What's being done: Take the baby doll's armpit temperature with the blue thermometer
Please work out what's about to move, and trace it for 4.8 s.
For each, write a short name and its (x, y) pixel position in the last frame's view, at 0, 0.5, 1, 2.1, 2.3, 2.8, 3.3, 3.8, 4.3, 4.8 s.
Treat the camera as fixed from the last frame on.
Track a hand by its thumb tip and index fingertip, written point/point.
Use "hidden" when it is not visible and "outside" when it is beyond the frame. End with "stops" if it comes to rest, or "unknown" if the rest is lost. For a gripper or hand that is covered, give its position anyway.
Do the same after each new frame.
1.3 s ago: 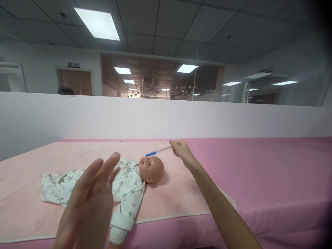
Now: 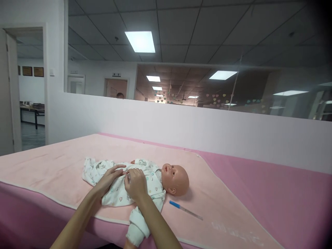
blue-capped thermometer: (185, 210) (185, 210) (185, 210) (185, 210) (185, 210) (185, 210) (183, 209) (184, 199) (164, 168) (192, 130)
left hand: (125, 170)/(128, 166) (125, 182)/(130, 170) (127, 181)/(130, 171) (124, 178)/(128, 173) (124, 177)/(124, 170) (127, 180)/(128, 177) (131, 168)/(132, 169) (153, 170)/(152, 174) stops
right hand: (127, 175)/(126, 174) (132, 175)/(130, 176) (132, 175)/(130, 177) (131, 174)/(128, 176) (131, 174)/(129, 175) (132, 176)/(129, 176) (182, 208)/(179, 205) (196, 193)/(196, 202) (176, 153)/(190, 162) (182, 130)/(196, 145)

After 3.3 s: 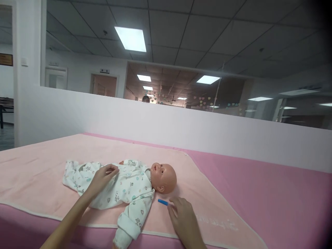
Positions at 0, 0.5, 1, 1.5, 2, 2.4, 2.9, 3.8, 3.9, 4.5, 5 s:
blue-capped thermometer: (171, 205) (172, 196) (153, 167) (180, 131) (151, 164) (168, 136) (174, 124) (168, 206) stops
left hand: (120, 169)/(120, 170) (142, 170)/(142, 174) (142, 172)/(141, 174) (142, 171)/(141, 174) (142, 171)/(141, 174) (142, 171)/(141, 174) (142, 172)/(141, 174) (140, 170)/(142, 172) stops
right hand: (171, 205)/(168, 202) (183, 190)/(183, 198) (165, 153)/(177, 161) (170, 130)/(184, 144) (160, 148)/(172, 158) (183, 127)/(195, 143) (185, 119)/(195, 135) (178, 198)/(181, 206) (175, 194)/(177, 200) (142, 176)/(136, 169) (142, 174)/(137, 168)

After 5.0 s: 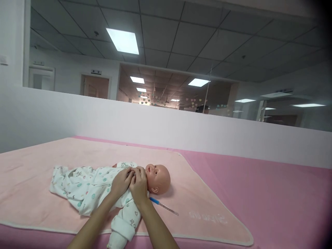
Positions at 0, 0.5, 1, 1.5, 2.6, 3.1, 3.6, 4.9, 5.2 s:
left hand: (134, 170)/(135, 174) (128, 167)/(129, 168) (123, 170)/(126, 173) (120, 178)/(124, 171) (121, 176)/(124, 165) (121, 177)/(124, 165) (120, 178)/(124, 167) (107, 179)/(106, 180) (106, 178)/(108, 175)
right hand: (136, 175)/(130, 170) (137, 174)/(132, 168) (137, 175)/(131, 170) (124, 181)/(119, 177) (123, 179)/(120, 179) (122, 179)/(121, 180) (122, 180)/(122, 181) (124, 179)/(124, 181) (111, 183)/(110, 182)

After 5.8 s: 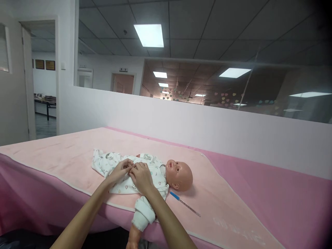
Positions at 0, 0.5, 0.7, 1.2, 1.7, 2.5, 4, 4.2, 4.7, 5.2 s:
left hand: (134, 166)/(134, 165) (133, 166)/(133, 164) (132, 165)/(131, 163) (131, 167)/(129, 167) (140, 164)/(142, 163) (159, 169)/(161, 165) (148, 154)/(152, 154) (147, 160)/(152, 157) stops
right hand: (130, 172)/(130, 171) (132, 171)/(131, 170) (132, 171)/(133, 168) (133, 169)/(132, 168) (139, 177)/(134, 171) (193, 200)/(191, 205) (159, 161)/(156, 157) (158, 163)/(156, 160) (161, 171)/(161, 174) (180, 160)/(177, 162)

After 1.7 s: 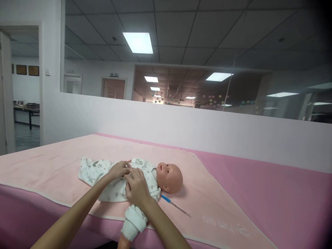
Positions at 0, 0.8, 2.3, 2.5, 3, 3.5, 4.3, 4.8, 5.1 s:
left hand: (131, 169)/(132, 169) (150, 173)/(152, 169) (139, 159)/(142, 158) (138, 165)/(143, 161) (138, 165)/(145, 164) (137, 165)/(143, 163) (137, 165)/(143, 161) stops
right hand: (129, 183)/(124, 177) (183, 201)/(181, 206) (150, 165)/(147, 161) (149, 167)/(146, 164) (151, 175)/(151, 178) (169, 162)/(167, 164) (193, 171)/(190, 168) (178, 165)/(167, 168) (177, 167)/(167, 169)

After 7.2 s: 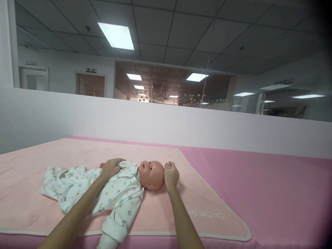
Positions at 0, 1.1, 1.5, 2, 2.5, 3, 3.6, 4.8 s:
blue-capped thermometer: hidden hidden hidden hidden hidden hidden (133, 156) (158, 193)
left hand: (118, 167)/(126, 161) (118, 167)/(126, 161) (119, 165)/(124, 161) (126, 163)/(129, 159) (129, 169)/(132, 165) (122, 161)/(125, 157) (122, 162)/(126, 158) (130, 172)/(130, 170)
right hand: (166, 163)/(164, 161) (155, 163)/(156, 160) (158, 162)/(157, 161) (163, 167)/(154, 167) (160, 162)/(158, 162) (132, 167)/(131, 170) (141, 150)/(141, 156) (172, 190)/(169, 197)

